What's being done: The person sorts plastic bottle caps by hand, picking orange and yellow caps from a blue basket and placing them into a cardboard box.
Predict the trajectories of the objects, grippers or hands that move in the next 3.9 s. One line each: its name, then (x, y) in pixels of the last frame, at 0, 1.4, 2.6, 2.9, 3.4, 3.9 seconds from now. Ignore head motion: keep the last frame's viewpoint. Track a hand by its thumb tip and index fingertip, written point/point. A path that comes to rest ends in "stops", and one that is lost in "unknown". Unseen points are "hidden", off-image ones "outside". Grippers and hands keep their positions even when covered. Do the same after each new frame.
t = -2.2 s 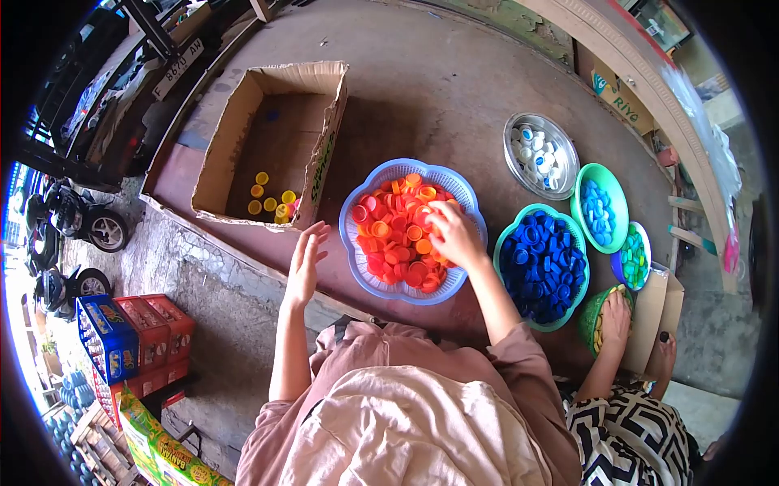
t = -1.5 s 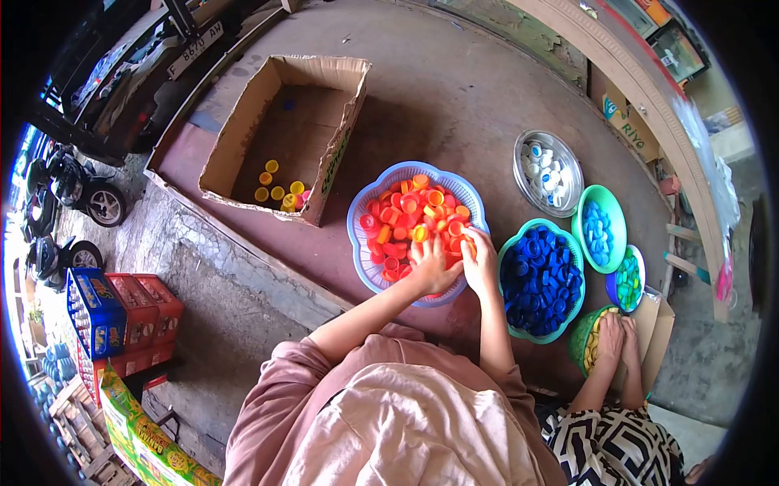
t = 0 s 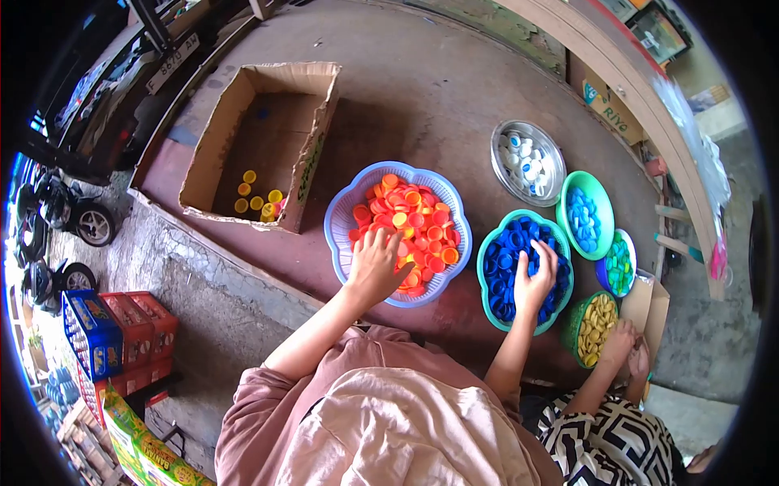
light orange bottle cap: hidden hidden (284, 219) (250, 121) (256, 127) (294, 135)
left hand: (409, 265)/(401, 232) (409, 265)/(416, 227) (292, 234)/(276, 200) (256, 131)/(249, 112) (260, 132)/(254, 121) (298, 144)/(293, 127)
right hand: (525, 253)/(534, 242) (490, 277)/(495, 270) (425, 267)/(430, 255) (308, 234)/(332, 225) (286, 227)/(305, 216) (421, 270)/(426, 262)

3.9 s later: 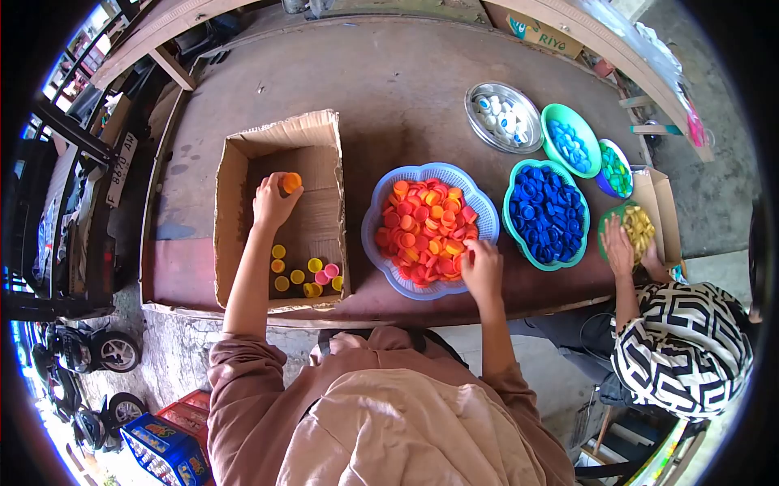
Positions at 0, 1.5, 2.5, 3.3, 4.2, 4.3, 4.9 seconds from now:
light orange bottle cap: (291, 183) (323, 168) stops
light orange bottle cap: hidden (443, 209) (443, 214) (338, 162) (319, 152) stops
orange bottle cap: hidden hidden hidden hidden (437, 223) (434, 215) (303, 157)
left hand: (300, 190)/(285, 177) (431, 222)/(445, 186) (435, 229)/(434, 219) (347, 173)/(337, 143) (420, 226)/(415, 195) (438, 232)/(428, 204) (310, 162)/(287, 144)
right hand: (465, 252)/(466, 244) (455, 216)/(445, 194) (450, 225)/(444, 198) (466, 216)/(471, 201) (439, 240)/(446, 219) (434, 232)/(446, 212) (448, 225)/(450, 215)

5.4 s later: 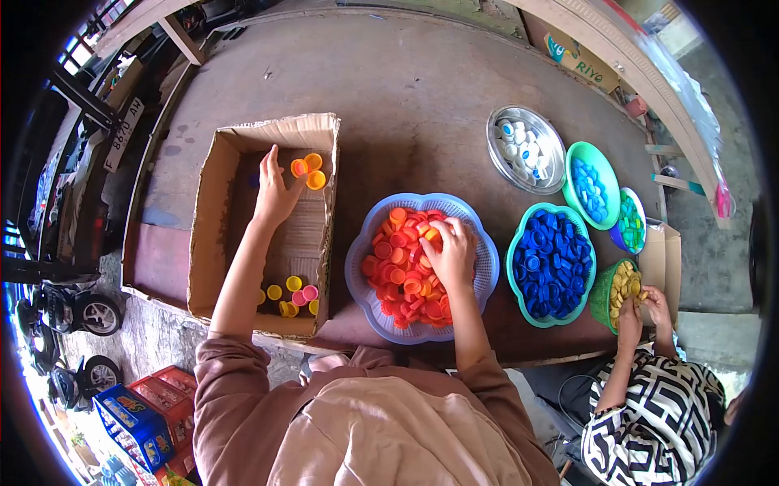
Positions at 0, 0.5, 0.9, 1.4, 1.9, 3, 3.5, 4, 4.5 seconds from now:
orange bottle cap: (431, 234) (461, 264) (395, 301) (341, 231) (403, 266) (316, 243) (315, 250) (315, 250) hidden
orange bottle cap: hidden hidden hidden hidden hidden hidden (412, 272) (301, 230) (317, 240)
left hand: (305, 177)/(274, 146) (338, 215)/(326, 171) (397, 315)/(408, 291) (359, 248)/(346, 217) (415, 283)/(404, 256) (317, 252)/(317, 233) (391, 290)/(395, 254) (307, 239)/(298, 221) (316, 252)/(321, 222)
right hand: (424, 240)/(434, 225) (455, 274)/(470, 247) (406, 304)/(405, 283) (452, 236)/(455, 231) (426, 265)/(426, 260) (418, 235)/(430, 223) (420, 277)/(412, 260) (446, 276)/(456, 264) (451, 244)/(450, 228)

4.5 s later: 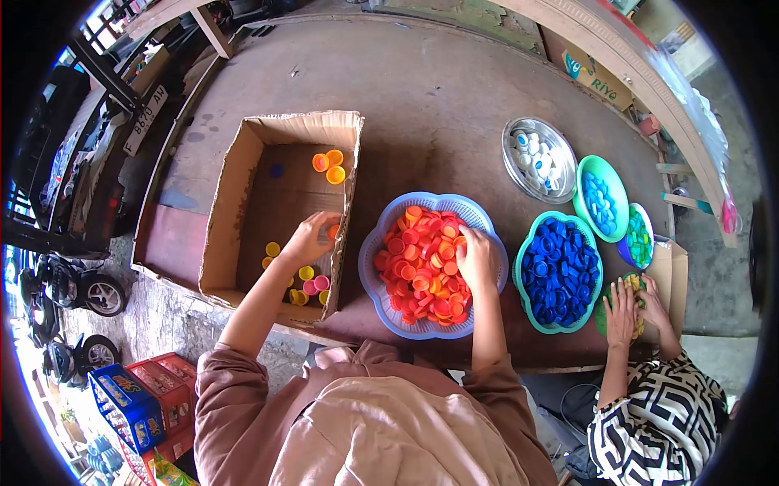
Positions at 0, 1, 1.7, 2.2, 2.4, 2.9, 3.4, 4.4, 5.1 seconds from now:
orange bottle cap: (320, 163) (320, 163) (320, 163) (320, 157) (319, 160) (315, 156) (406, 225) hidden hidden
light orange bottle cap: hidden (417, 274) (335, 174) stops
light orange bottle cap: hidden hidden hidden hidden hidden hidden (449, 234) (379, 208) (336, 155)
left hand: (332, 243)/(339, 214) (409, 284)/(422, 255) (339, 177)/(330, 147) (330, 162)/(322, 146) (328, 166)/(323, 151) (323, 162)/(320, 149) (416, 251)/(432, 216) (385, 222)/(387, 180) (339, 159)/(321, 140)
right hand: (463, 245)/(463, 229) (426, 284)/(428, 272) (436, 283)/(442, 269) (414, 276)/(418, 264) (409, 274)/(414, 262) (411, 278)/(416, 266) (432, 232)/(424, 232) (448, 278)/(450, 266) (443, 265)/(450, 250)

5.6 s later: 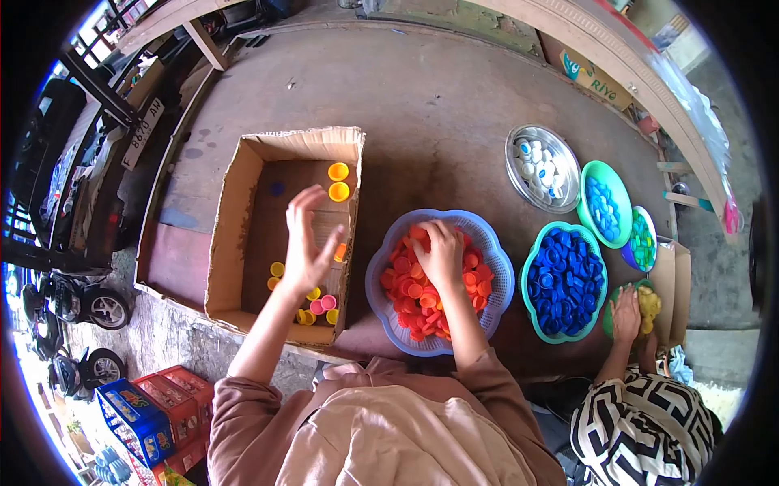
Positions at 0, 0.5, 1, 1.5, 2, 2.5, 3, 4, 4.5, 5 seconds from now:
orange bottle cap: hidden (426, 282) (413, 299) (419, 323) (430, 331) (366, 273) (330, 232) stops
orange bottle cap: hidden hidden hidden hidden hidden hidden (455, 266) (439, 283) (395, 271) (312, 224)
left hand: (342, 229)/(322, 193) (424, 300)/(422, 272) (413, 315)/(413, 290) (422, 336)/(415, 320) (425, 333)/(428, 335) (371, 284)/(364, 262) (333, 240)/(327, 225) (421, 299)/(414, 258) (396, 286)/(399, 269) (318, 233)/(312, 212)
right hand: (413, 240)/(421, 226) (429, 290)/(430, 271) (424, 300)/(420, 288) (425, 331)/(426, 320) (437, 334)/(434, 321) (459, 278)/(469, 271) (447, 270)/(458, 258) (436, 296)/(464, 269) (423, 302)/(441, 275) (453, 298)/(450, 288)

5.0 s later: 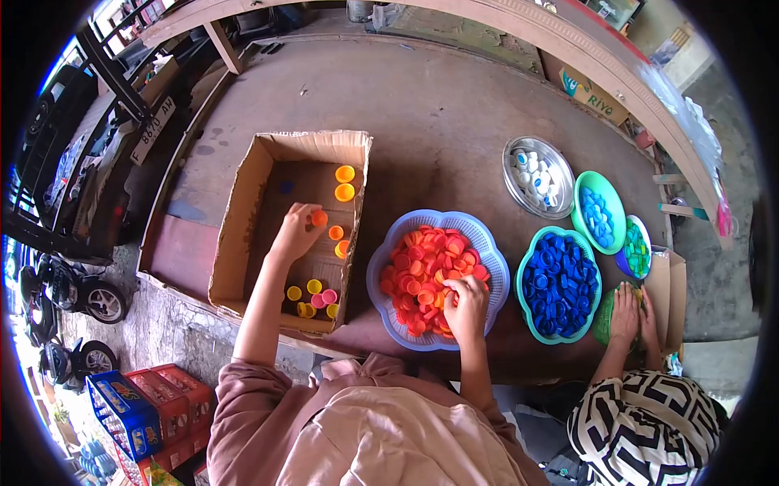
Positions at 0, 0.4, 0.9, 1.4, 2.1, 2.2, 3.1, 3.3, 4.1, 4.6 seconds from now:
orange bottle cap: (319, 219) (333, 229) stops
orange bottle cap: hidden hidden (442, 301) (418, 305) (323, 232) (322, 232) (326, 239) (326, 239) (326, 239) hidden
orange bottle cap: hidden hidden hidden hidden hidden hidden (461, 288) (433, 275) (321, 224) (327, 225)
left hand: (324, 227)/(319, 208) (334, 237)/(330, 215) (322, 228)/(313, 201) (419, 318)/(415, 296) (327, 239)/(325, 224) (327, 240)/(325, 223) (453, 307)/(456, 272) (444, 307)/(447, 268) (324, 232)/(315, 206) (330, 234)/(325, 215)
right hand: (451, 294)/(448, 284) (421, 276)/(425, 262) (441, 311)/(441, 294) (414, 322)/(420, 300) (445, 289)/(448, 280) (445, 288)/(449, 281) (459, 298)/(465, 292) (465, 300)/(470, 295) (449, 309)/(451, 303) (458, 305)/(469, 303)

